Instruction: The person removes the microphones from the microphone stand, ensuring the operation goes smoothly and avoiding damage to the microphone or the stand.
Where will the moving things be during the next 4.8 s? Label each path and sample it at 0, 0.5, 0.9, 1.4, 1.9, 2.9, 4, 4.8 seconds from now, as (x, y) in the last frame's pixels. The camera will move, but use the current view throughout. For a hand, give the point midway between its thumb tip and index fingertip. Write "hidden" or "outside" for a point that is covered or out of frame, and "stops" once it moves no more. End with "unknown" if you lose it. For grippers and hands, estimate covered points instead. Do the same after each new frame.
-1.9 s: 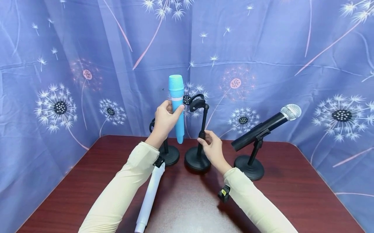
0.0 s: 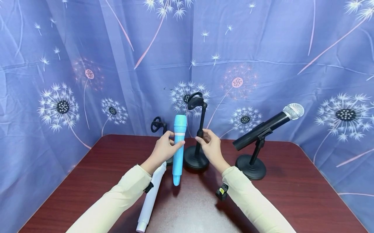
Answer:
blue microphone: (179, 150) (176, 158) (175, 166) (173, 176) (172, 182) (169, 193) (168, 195) (167, 197)
left hand: (181, 139) (179, 147) (178, 155) (177, 162) (176, 169) (175, 178) stops

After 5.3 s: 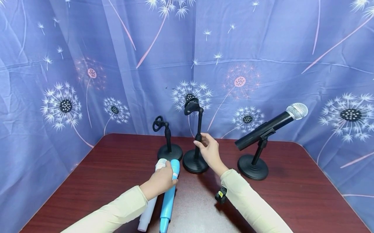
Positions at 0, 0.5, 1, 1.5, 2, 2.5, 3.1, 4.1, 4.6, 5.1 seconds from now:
left hand: (175, 171) (174, 164) (171, 152) (170, 138) (180, 106) (195, 95) (196, 99) (196, 113) (196, 117) (196, 117)

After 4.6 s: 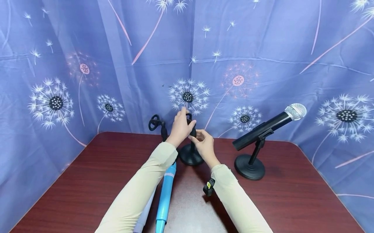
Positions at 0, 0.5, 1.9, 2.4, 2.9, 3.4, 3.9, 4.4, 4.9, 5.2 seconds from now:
right hand: (192, 134) (193, 134) (193, 134) (194, 135) (197, 135) (200, 131) (213, 128) (236, 125) (260, 128) (275, 129)

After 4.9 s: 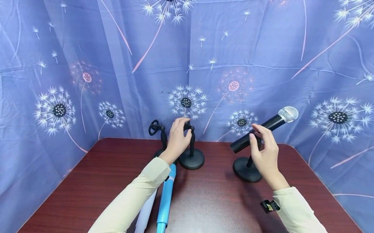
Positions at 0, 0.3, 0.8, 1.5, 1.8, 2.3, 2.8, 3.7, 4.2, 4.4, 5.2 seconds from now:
black microphone with silver head: (265, 129) (265, 129) (265, 129) (265, 129) (265, 129) (263, 129) (262, 129) (242, 125) (232, 122) (229, 122) (218, 123)
black microphone stand with cradle clip: (252, 156) (252, 156) (252, 156) (252, 155) (251, 156) (251, 156) (249, 156) (232, 153) (223, 151) (220, 150) (212, 152)
left hand: (193, 124) (191, 123) (192, 124) (196, 131) (198, 135) (199, 140) (199, 139) (199, 136) (204, 130) (206, 128) (218, 122)
right hand: (254, 129) (268, 130) (275, 137) (258, 145) (254, 149) (254, 149) (251, 150) (234, 145) (224, 144) (221, 143) (212, 145)

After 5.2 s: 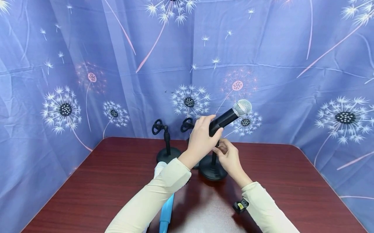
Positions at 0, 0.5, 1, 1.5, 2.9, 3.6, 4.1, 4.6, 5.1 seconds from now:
black microphone with silver head: (221, 122) (216, 124) (214, 125) (214, 126) (206, 126) (202, 129) (203, 140) (202, 152) (200, 161)
black microphone stand with cradle clip: (215, 152) (213, 153) (212, 153) (215, 153) (215, 153) (219, 151) (223, 151) stops
left hand: (221, 122) (220, 122) (219, 123) (220, 123) (212, 121) (206, 123) (206, 133) (205, 143) (204, 151)
right hand: (215, 145) (213, 148) (212, 148) (213, 147) (214, 147) (221, 144) (223, 144) stops

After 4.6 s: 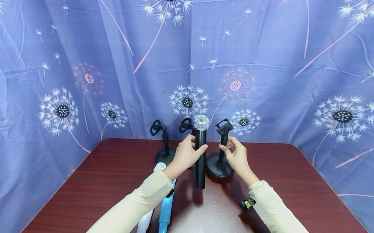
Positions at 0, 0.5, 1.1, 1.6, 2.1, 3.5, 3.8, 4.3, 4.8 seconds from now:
black microphone with silver head: (200, 152) (199, 161) (196, 169) (193, 178) (190, 187) (184, 198) (184, 199) stops
left hand: (204, 143) (203, 152) (200, 158) (196, 165) (193, 170) (188, 180) stops

